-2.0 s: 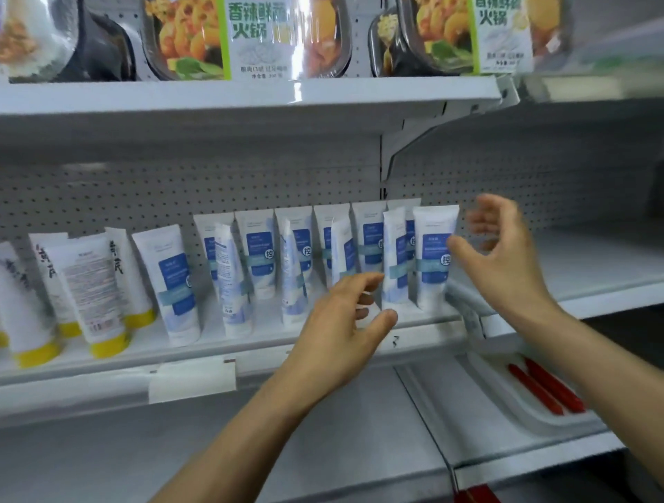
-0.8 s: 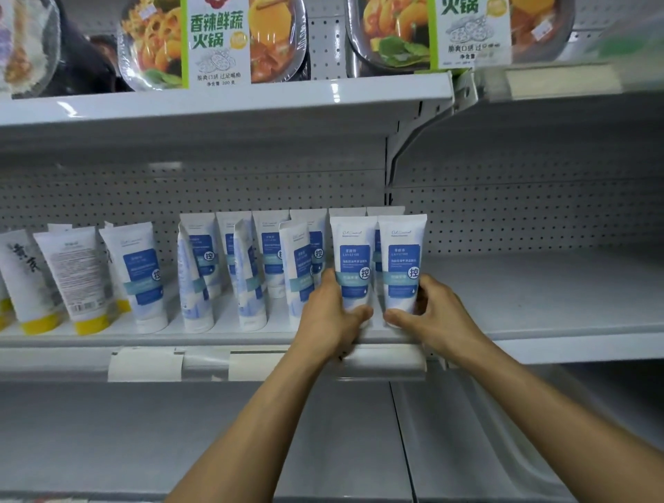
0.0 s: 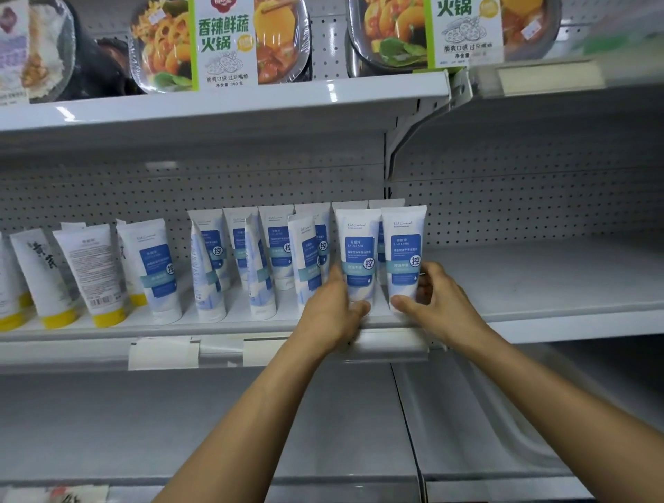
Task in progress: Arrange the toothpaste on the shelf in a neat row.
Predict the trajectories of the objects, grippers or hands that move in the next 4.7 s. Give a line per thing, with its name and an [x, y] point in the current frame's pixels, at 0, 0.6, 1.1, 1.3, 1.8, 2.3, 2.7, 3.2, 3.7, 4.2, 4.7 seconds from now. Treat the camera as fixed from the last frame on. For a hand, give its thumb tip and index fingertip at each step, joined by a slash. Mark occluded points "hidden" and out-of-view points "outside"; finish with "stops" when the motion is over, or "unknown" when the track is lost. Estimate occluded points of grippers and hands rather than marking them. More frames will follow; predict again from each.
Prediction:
white tube with blue label: [258, 269] [258, 269] [262, 258] [264, 259] stops
white tube with blue label: [154, 271] [154, 271] [154, 271] [154, 271] [154, 271] [154, 271] [154, 271] [154, 271] [160, 265] [165, 267] [181, 265]
left hand: [368, 300]/[349, 260] [272, 283]/[235, 259] [269, 282]/[263, 259] [280, 289]/[267, 260] [285, 294]/[266, 261] [286, 293]/[270, 262] [287, 294]/[270, 262] [215, 308]/[197, 292] [180, 296]/[162, 268] [180, 299]/[171, 269] [193, 300]/[182, 273]
right hand: [392, 298]/[407, 265] [304, 301]/[317, 262] [294, 293]/[324, 266] [290, 293]/[312, 269] [292, 291]/[325, 272] [295, 289]/[327, 269] [294, 293]/[327, 272] [267, 302]/[273, 288] [195, 294]/[220, 273] [178, 302]/[205, 273] [199, 298]/[233, 274]

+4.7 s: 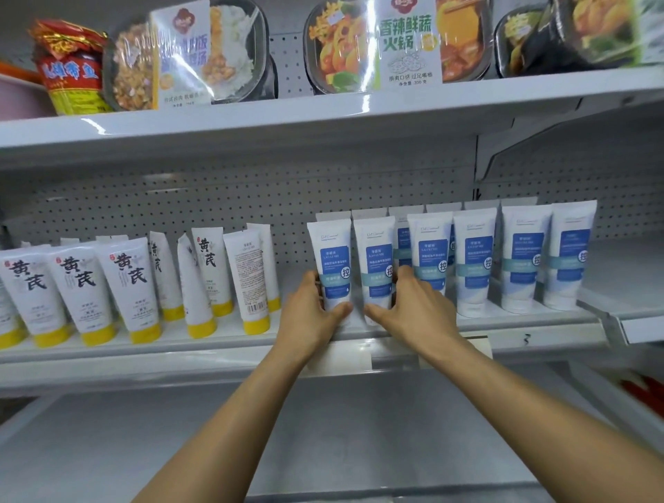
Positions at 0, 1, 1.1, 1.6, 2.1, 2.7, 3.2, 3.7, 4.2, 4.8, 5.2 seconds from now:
left hand: [351, 303]/[331, 276] [354, 302]/[336, 274] [352, 303]/[336, 274] [357, 307]/[323, 273] [354, 304]/[320, 275] [491, 336]/[456, 290] [496, 322]/[450, 293] [489, 324]/[447, 292] [421, 340]/[407, 318] [203, 267]/[210, 255] [178, 206]/[194, 200]
right hand: [364, 300]/[392, 275] [372, 300]/[399, 275] [373, 303]/[400, 277] [403, 312]/[399, 292] [393, 325]/[379, 307] [485, 316]/[471, 301] [479, 322]/[464, 307] [496, 320]/[477, 303] [473, 331]/[455, 315] [272, 242]/[257, 234] [241, 201]/[245, 204]

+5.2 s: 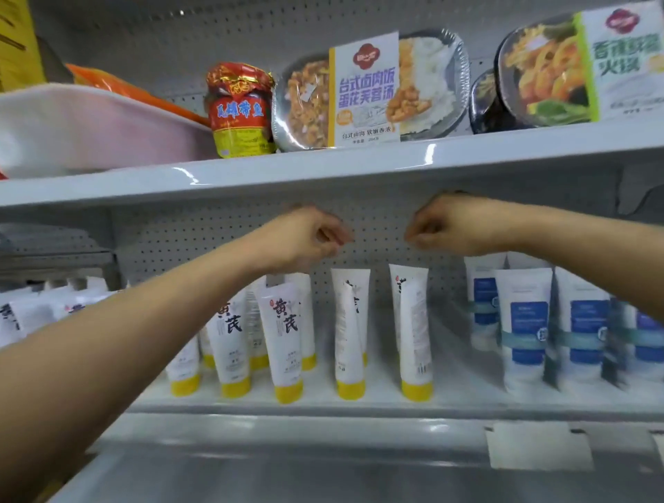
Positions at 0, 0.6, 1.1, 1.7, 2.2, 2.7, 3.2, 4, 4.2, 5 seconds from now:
white tube with yellow cap: [358, 301] [359, 305] [366, 300] [367, 300] [367, 300] [366, 298] [366, 298] [359, 287] stops
white tube with yellow cap: [303, 316] [303, 316] [303, 316] [303, 316] [303, 316] [303, 316] [303, 316] [311, 310] [320, 302] [325, 302]
left hand: [336, 246]/[348, 239] [358, 288]/[360, 286] [368, 278]/[368, 277] [370, 278]/[369, 276] [368, 280]/[370, 277] [367, 260]/[373, 250] [296, 269]/[313, 261] [317, 283]/[321, 284] [322, 278]/[323, 276] [331, 275]/[333, 273]
right hand: [410, 242]/[407, 245] [395, 285]/[404, 284] [402, 277]/[402, 278] [398, 279]/[399, 277] [399, 283]/[398, 278] [396, 282]/[397, 276] [374, 264]/[369, 255] [355, 275]/[357, 273] [354, 282]/[356, 279] [352, 281]/[353, 283]

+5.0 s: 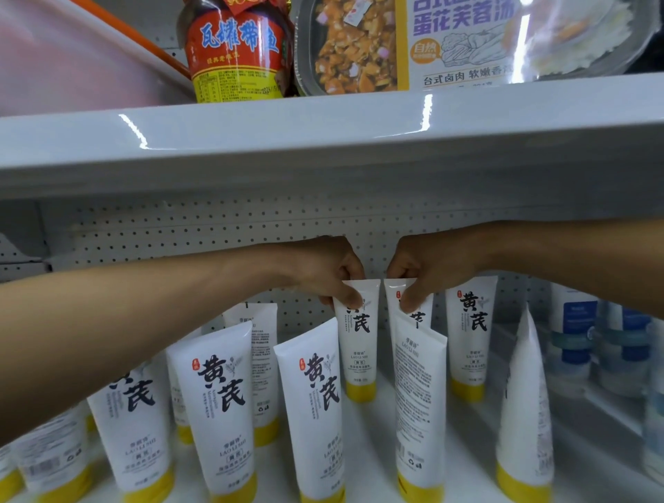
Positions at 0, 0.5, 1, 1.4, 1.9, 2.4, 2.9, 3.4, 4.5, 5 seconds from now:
white tube with yellow cap: [408, 314] [410, 313] [410, 314] [406, 332] stops
white tube with yellow cap: [358, 338] [358, 339] [358, 338] [358, 336] [354, 326] [356, 315] [353, 316] [351, 315] [350, 330] [350, 330]
white tube with yellow cap: [261, 365] [261, 365] [261, 365] [261, 365] [268, 349] [284, 333] [298, 338] [302, 338] [297, 337] [299, 331]
white tube with yellow cap: [173, 356] [173, 356] [173, 356] [173, 356] [173, 356] [173, 356] [173, 356] [173, 356] [170, 363] [230, 331]
left hand: [362, 300]/[363, 295] [363, 304]/[364, 298] [365, 305]/[368, 298] [301, 275]/[313, 263] [289, 294]/[286, 315] [288, 303]/[295, 295] [301, 301]/[308, 292] [307, 303]/[314, 294] [187, 333]/[205, 328] [254, 308]/[264, 300]
right hand: [396, 309]/[396, 310] [399, 310]/[398, 311] [399, 311]/[395, 304] [372, 286]/[365, 276] [338, 303]/[337, 296] [341, 311]/[343, 309] [336, 311]/[339, 311] [336, 313]/[339, 312] [285, 299]/[289, 295] [281, 313]/[290, 310]

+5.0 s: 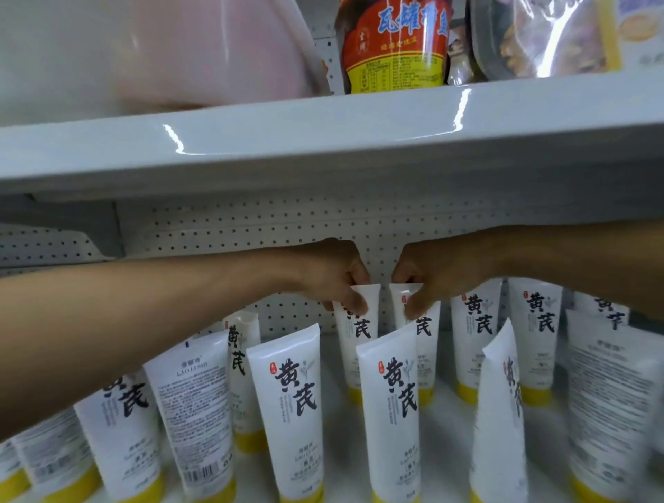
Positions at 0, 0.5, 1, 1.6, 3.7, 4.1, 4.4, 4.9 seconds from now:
white tube with yellow cap: [242, 373] [242, 373] [242, 373] [235, 375] [295, 334] stops
white tube with yellow cap: hidden hidden hidden [176, 328] [190, 339] [251, 329] stops
left hand: [368, 308]/[370, 300] [371, 308]/[376, 300] [373, 305]/[379, 296] [244, 346]/[258, 340] [200, 337]/[215, 330] [262, 315]/[272, 307] stops
right hand: [398, 313]/[401, 310] [401, 313]/[402, 311] [399, 314]/[400, 307] [349, 315]/[353, 311] [293, 317]/[298, 310] [294, 318]/[299, 317] stops

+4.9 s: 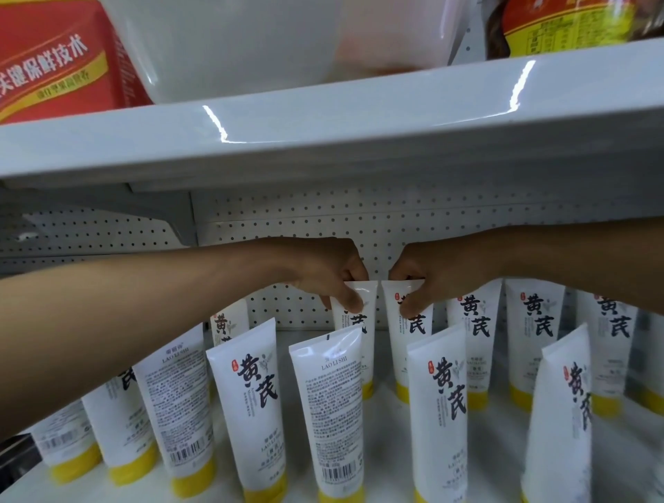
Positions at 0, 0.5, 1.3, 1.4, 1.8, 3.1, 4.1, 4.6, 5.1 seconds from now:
white tube with yellow cap: [408, 330] [409, 330] [409, 328] [414, 301] stops
white tube with yellow cap: [355, 323] [356, 323] [355, 323] [367, 307] stops
left hand: [362, 306]/[368, 298] [362, 313]/[369, 303] [373, 294]/[376, 288] [378, 269]/[376, 265] [410, 244]/[404, 240] outside outside outside outside
right hand: [395, 312]/[403, 310] [396, 316]/[396, 311] [390, 294]/[381, 282] [392, 273]/[383, 260] [485, 253]/[460, 231] outside outside outside outside

